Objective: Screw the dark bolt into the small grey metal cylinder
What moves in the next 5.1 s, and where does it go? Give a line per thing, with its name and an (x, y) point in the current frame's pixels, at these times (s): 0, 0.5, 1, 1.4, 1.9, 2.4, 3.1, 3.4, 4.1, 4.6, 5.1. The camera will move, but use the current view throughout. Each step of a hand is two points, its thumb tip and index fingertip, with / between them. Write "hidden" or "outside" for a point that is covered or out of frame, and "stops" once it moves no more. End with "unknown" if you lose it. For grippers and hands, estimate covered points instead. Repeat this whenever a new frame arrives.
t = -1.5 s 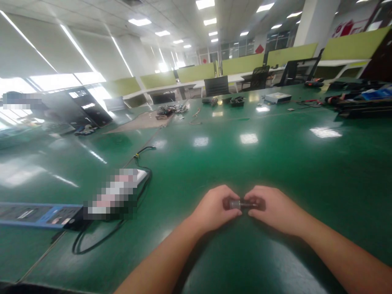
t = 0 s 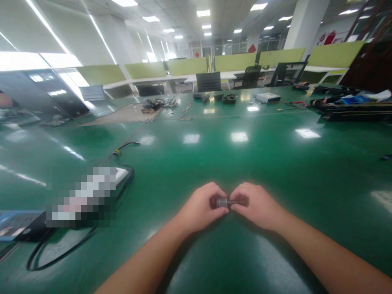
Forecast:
right hand: (235, 206)/(232, 204) (237, 205)/(234, 204) (238, 205)/(236, 204) (239, 205)/(237, 204) (243, 205)/(240, 204) (245, 206)/(242, 204) (253, 203)/(251, 202) (251, 205)/(247, 204) (230, 205)/(230, 205) stops

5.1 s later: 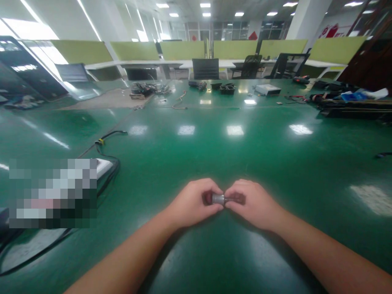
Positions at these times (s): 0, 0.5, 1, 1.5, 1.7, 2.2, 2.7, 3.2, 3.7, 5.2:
right hand: (229, 205)/(227, 204) (230, 204)/(228, 204) (231, 204)/(229, 204) (234, 204)/(232, 204) (236, 204)/(234, 204) (239, 204)/(237, 203) (242, 204)/(239, 202) (244, 204)/(242, 203) (249, 203)/(245, 202) (232, 209)/(230, 206)

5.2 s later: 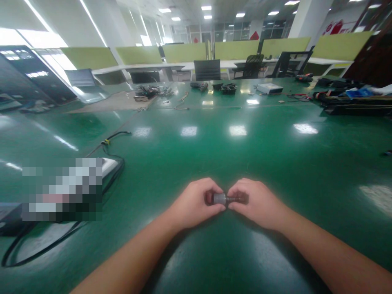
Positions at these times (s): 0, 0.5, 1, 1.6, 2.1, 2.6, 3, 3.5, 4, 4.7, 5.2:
right hand: (233, 205)/(231, 202) (232, 204)/(230, 203) (233, 203)/(232, 203) (236, 204)/(235, 202) (237, 203)/(237, 203) (237, 203)/(237, 201) (237, 201)/(237, 199) (243, 202)/(241, 201) (252, 202)/(249, 201) (233, 206)/(232, 204) (235, 206)/(233, 205)

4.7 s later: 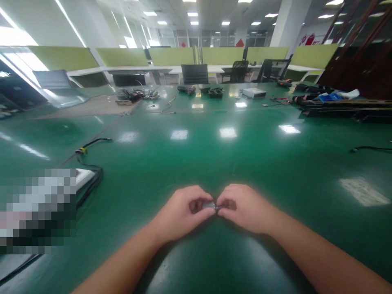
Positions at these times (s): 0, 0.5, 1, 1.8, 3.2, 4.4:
right hand: (220, 213)/(219, 211) (221, 212)/(219, 211) (223, 213)/(220, 211) (226, 212)/(223, 210) (234, 211)/(231, 210) (228, 210)/(227, 209)

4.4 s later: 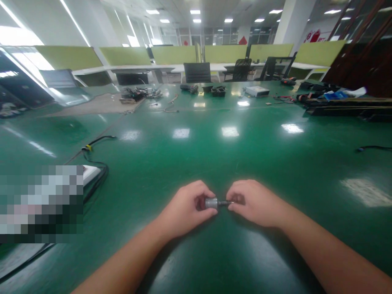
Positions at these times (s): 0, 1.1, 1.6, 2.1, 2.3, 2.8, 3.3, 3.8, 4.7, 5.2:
small grey metal cylinder: (211, 203) (214, 193) (211, 188) stops
dark bolt: (225, 203) (226, 193) (224, 187) (224, 189) stops
left hand: (215, 211)/(214, 202) (216, 199)/(216, 193) (213, 195)/(212, 189) (213, 197)/(212, 190) stops
right hand: (230, 207)/(229, 206) (226, 199)/(222, 196) (222, 192)/(221, 191) (223, 193)/(222, 192) (224, 193)/(223, 192) (226, 194)/(225, 193) (227, 194)/(226, 193) (231, 193)/(230, 193) (235, 193)/(234, 193) (227, 194)/(226, 194)

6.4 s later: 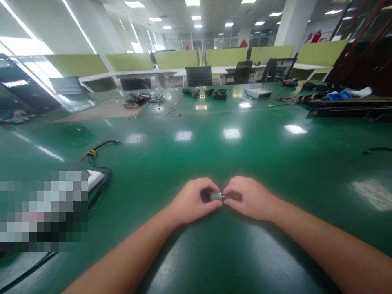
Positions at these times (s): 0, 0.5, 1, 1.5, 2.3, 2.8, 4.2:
right hand: (227, 201)/(225, 199) (228, 201)/(227, 199) (230, 201)/(229, 200) (231, 201)/(231, 200) (236, 201)/(235, 200) (238, 201)/(237, 200) (226, 200)/(224, 199)

